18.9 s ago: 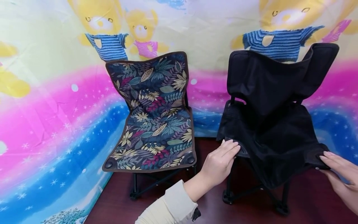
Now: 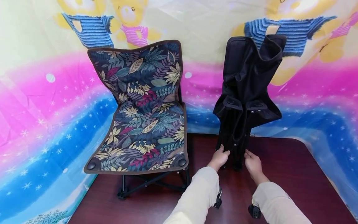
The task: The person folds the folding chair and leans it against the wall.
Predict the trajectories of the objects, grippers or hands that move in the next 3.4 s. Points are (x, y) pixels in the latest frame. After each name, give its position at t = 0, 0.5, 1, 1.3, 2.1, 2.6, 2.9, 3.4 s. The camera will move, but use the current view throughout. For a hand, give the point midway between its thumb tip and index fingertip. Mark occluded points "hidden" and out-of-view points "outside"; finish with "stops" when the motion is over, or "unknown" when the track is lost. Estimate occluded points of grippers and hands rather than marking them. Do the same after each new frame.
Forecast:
left hand: (229, 148) (228, 148) (224, 149) (222, 149) (223, 147) (227, 154) (222, 159) (200, 164)
right hand: (249, 151) (250, 151) (247, 153) (246, 155) (249, 155) (245, 156) (239, 156) (228, 159)

